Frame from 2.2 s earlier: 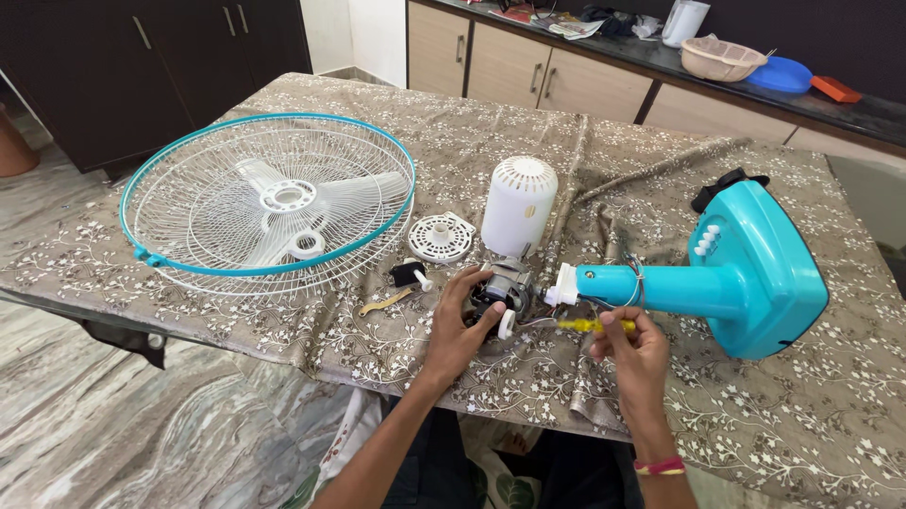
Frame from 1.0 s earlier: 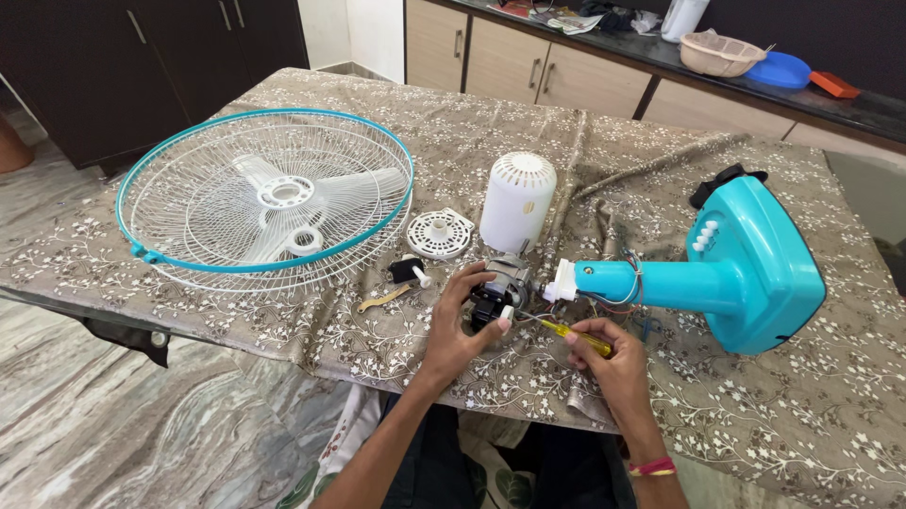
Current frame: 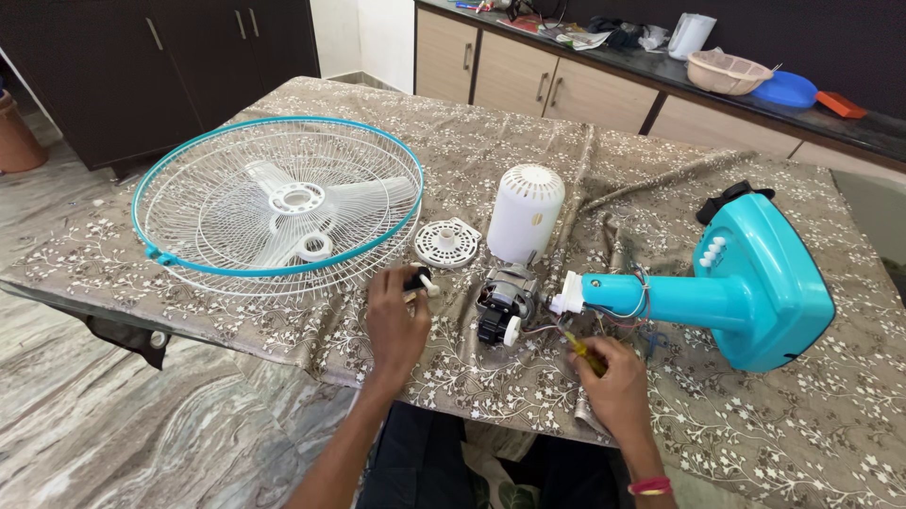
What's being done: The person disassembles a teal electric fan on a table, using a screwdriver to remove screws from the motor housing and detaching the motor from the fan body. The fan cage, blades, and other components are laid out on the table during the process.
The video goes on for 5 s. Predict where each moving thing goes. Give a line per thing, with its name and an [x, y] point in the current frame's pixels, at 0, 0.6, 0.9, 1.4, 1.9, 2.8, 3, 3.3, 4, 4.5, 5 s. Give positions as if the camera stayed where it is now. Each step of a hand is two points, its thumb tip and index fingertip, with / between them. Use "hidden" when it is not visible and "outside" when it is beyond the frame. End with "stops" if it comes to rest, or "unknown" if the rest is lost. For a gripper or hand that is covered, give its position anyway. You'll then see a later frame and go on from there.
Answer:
yellow-handled screwdriver: [578, 348] [576, 338] [582, 342] [599, 353] stops
black gearbox cover plate: [416, 279] hidden hidden hidden [526, 333] [545, 326] [543, 335] [534, 338] [546, 327] [538, 330] [529, 344]
white plastic gear shaft: [428, 283] [464, 299] [497, 322] hidden hidden [524, 321] [522, 319] [524, 328] [529, 312] [521, 317] hidden
white oscillation pull knob: hidden hidden [461, 293] [526, 337] [550, 324] [559, 329] [559, 331] [549, 332] [563, 324] [554, 329] [542, 333]
small white gear: [433, 290] [474, 310] [511, 333] hidden hidden [533, 321] [530, 321] [516, 327] [455, 301] [418, 285] [418, 285]
left hand: [424, 291]/[415, 273] [448, 290]/[454, 283] [477, 315]/[481, 307] [516, 342]/[498, 295] [516, 336]/[517, 305] [509, 322]/[509, 306] [522, 333]/[516, 301] [523, 336]/[520, 312] [412, 295]/[406, 280] [496, 314]/[496, 303] [520, 338]/[518, 320]
right hand: [573, 355]/[580, 344] [578, 341]/[581, 330] [550, 346]/[545, 328] [531, 339]/[525, 331] [549, 327]/[550, 317] [563, 324]/[560, 328] [559, 323]/[556, 330] [550, 328]/[547, 329] [565, 319]/[560, 322] [555, 324]/[552, 321] [545, 338]/[542, 323]

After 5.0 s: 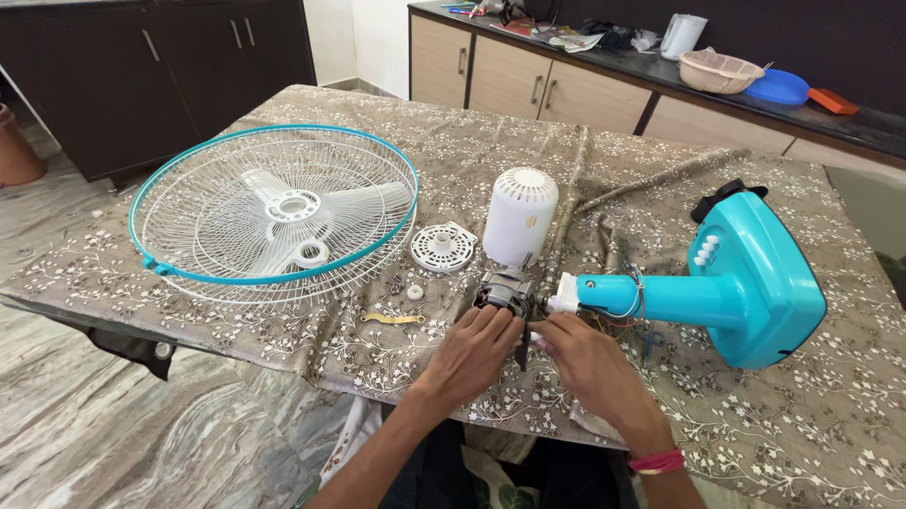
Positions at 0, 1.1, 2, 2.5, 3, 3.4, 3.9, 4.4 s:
black gearbox cover plate: [522, 348] [527, 350] [514, 328] [516, 339] stops
left hand: [515, 342]/[513, 324] [516, 343]/[508, 343] [510, 334]/[499, 330] [505, 334]/[501, 330] stops
right hand: [539, 342]/[537, 326] [537, 332]/[548, 350] [525, 339]/[533, 323] [529, 337]/[534, 327] [526, 339]/[537, 325] [530, 337]/[537, 323] [527, 338]/[534, 325] [533, 337]/[544, 325]

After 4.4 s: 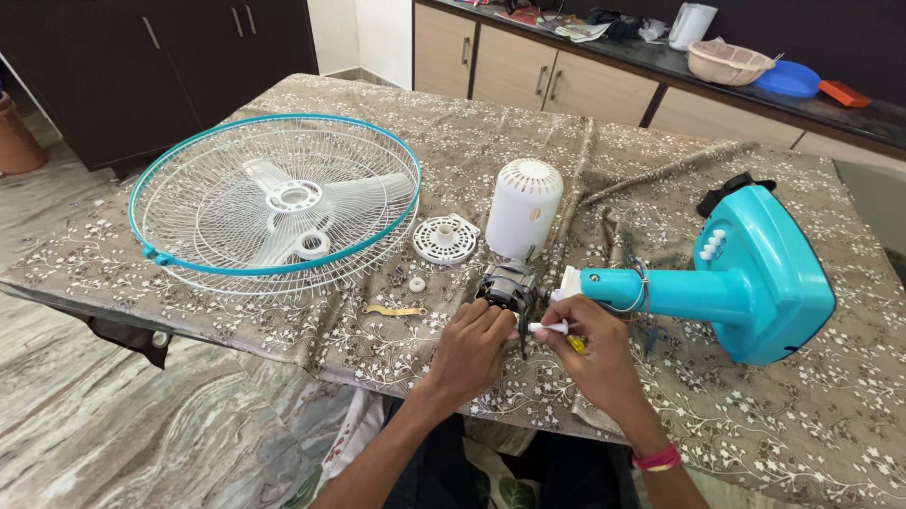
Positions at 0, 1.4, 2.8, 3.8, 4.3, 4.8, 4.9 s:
black gearbox cover plate: [522, 334] [519, 333] hidden [469, 300] [452, 288] stops
white plastic gear shaft: hidden hidden [490, 310] [449, 272] [440, 276] [432, 280] [432, 280]
white oscillation pull knob: [549, 328] [546, 326] [587, 316] [547, 323] [544, 325] [488, 308] [478, 305]
small white gear: [416, 284] [416, 284] [416, 284] hidden hidden [376, 311] [379, 308]
left hand: [514, 334]/[506, 332] [509, 335]/[505, 333] [485, 317]/[485, 322] [458, 286]/[459, 287] [446, 270]/[442, 269] [441, 277]/[424, 278] [451, 279]/[440, 280]
right hand: [537, 332]/[548, 320] [538, 332]/[546, 324] [531, 340]/[566, 323] [507, 328]/[529, 334] [527, 330]/[530, 338] [503, 341]/[502, 329] [498, 345]/[503, 323]

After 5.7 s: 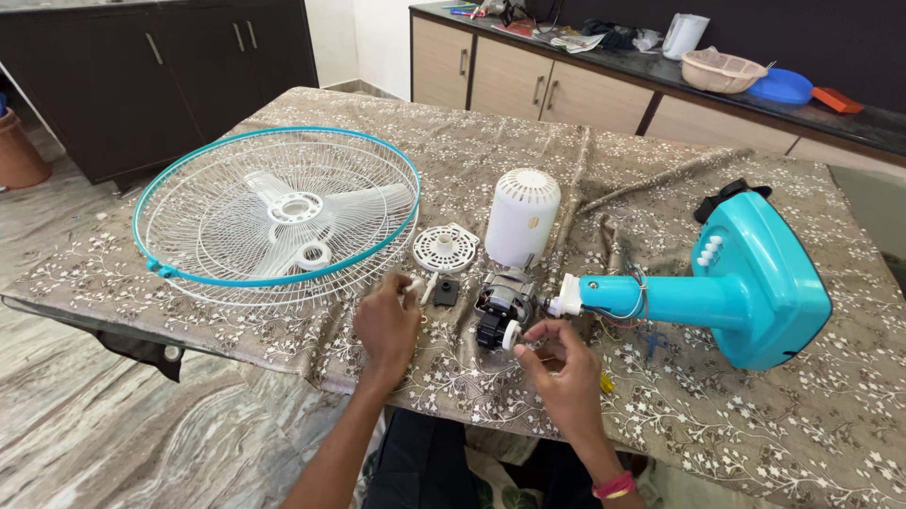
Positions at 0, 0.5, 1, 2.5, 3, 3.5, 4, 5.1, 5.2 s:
yellow-handled screwdriver: [604, 382] [604, 382] [604, 382] [604, 382] [604, 382] [604, 382] [587, 375] [598, 284] [597, 287]
teal fan base with neck: [733, 293] [733, 293] [731, 287] [742, 292] [730, 282] [715, 279] [737, 289] [745, 300] [745, 300]
metal fan motor with gearbox: [504, 305] [504, 305] [515, 301] [481, 313] [487, 307] [487, 307] [478, 305] [477, 315] [477, 316]
left hand: [411, 292]/[407, 286] [473, 297]/[463, 294] [518, 356]/[506, 275] [473, 262]/[459, 307] [497, 275]/[474, 257] [580, 326]/[551, 280] [578, 328]/[554, 291] [577, 340]/[557, 292] [578, 339]/[556, 292]
right hand: [519, 347]/[530, 336] [656, 318]/[667, 319] [671, 312]/[678, 286] [662, 276]/[673, 280] [655, 270]/[656, 280] [658, 283]/[643, 313] [592, 388]/[593, 370] [591, 283]/[602, 269] [591, 286]/[605, 271]

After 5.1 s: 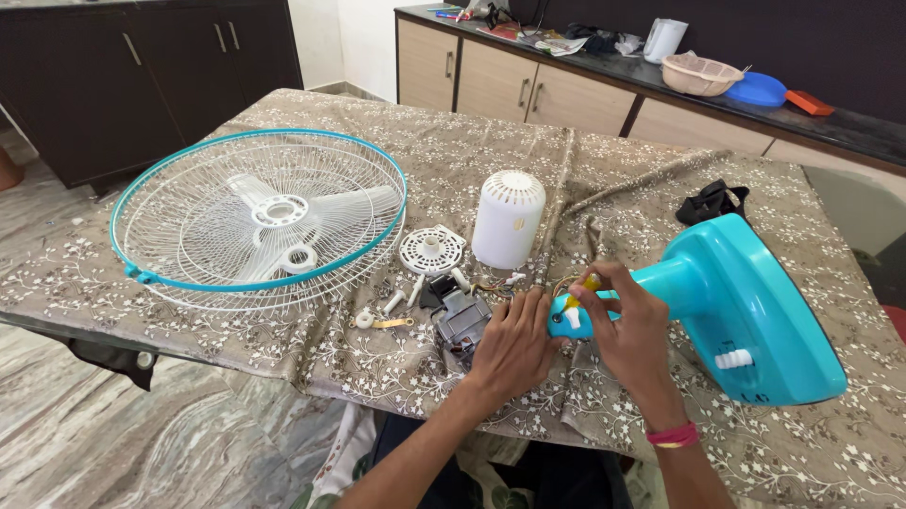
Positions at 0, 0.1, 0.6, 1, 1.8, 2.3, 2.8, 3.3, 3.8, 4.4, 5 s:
yellow-handled screwdriver: [578, 296] [580, 298] [576, 300] [573, 309] [567, 312] [565, 311] [572, 306] stops
right hand: [575, 286]/[587, 272] [576, 289]/[590, 273] [572, 298]/[581, 273] [577, 307]/[576, 287] [555, 319]/[561, 285] [567, 319]/[558, 294] [581, 307]/[578, 270] [582, 308]/[588, 274] [585, 307]/[590, 272] [585, 308]/[595, 281] [571, 316]/[580, 288]

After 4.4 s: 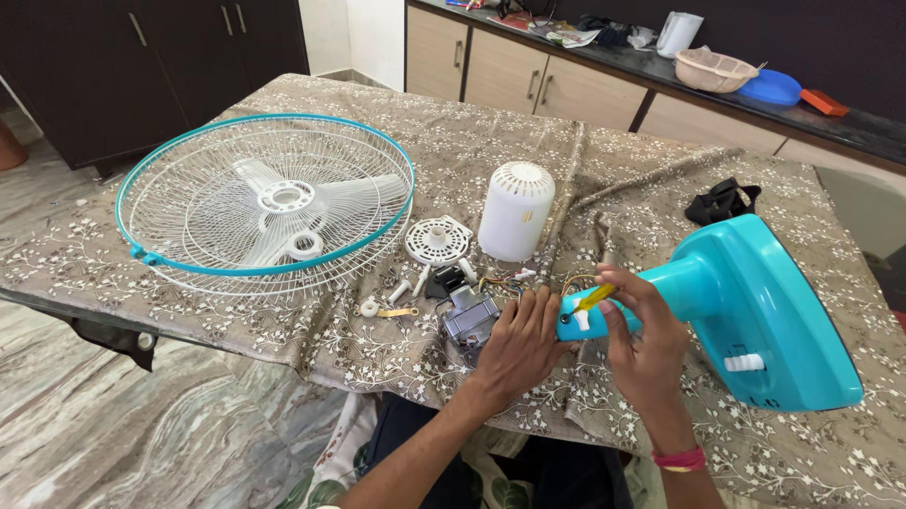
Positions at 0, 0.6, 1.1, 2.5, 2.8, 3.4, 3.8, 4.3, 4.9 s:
yellow-handled screwdriver: [587, 301] [587, 305] [589, 305] [567, 289] [581, 289] [607, 288] [604, 314] [606, 314] [585, 292]
teal fan base with neck: [738, 303] [739, 303] [738, 302] [706, 287] [708, 286] [705, 288] [704, 288] [715, 294] [720, 298]
metal fan motor with gearbox: [470, 318] [472, 318] [471, 318] [458, 307] [461, 303] [450, 294] stops
left hand: [574, 345]/[551, 293] [577, 345]/[551, 293] [577, 343]/[551, 294] [543, 342]/[532, 296] [559, 324]/[547, 287] [561, 313]/[543, 289] [548, 313]/[539, 290] [544, 324]/[546, 310] [546, 328]/[550, 308]
right hand: [597, 303]/[608, 277] [582, 311]/[593, 283] [594, 300]/[595, 277] [589, 268]/[582, 244] [576, 299]/[557, 269] [607, 287]/[588, 323] [586, 312]/[602, 325] [602, 318]/[614, 292] [575, 291]/[597, 259]

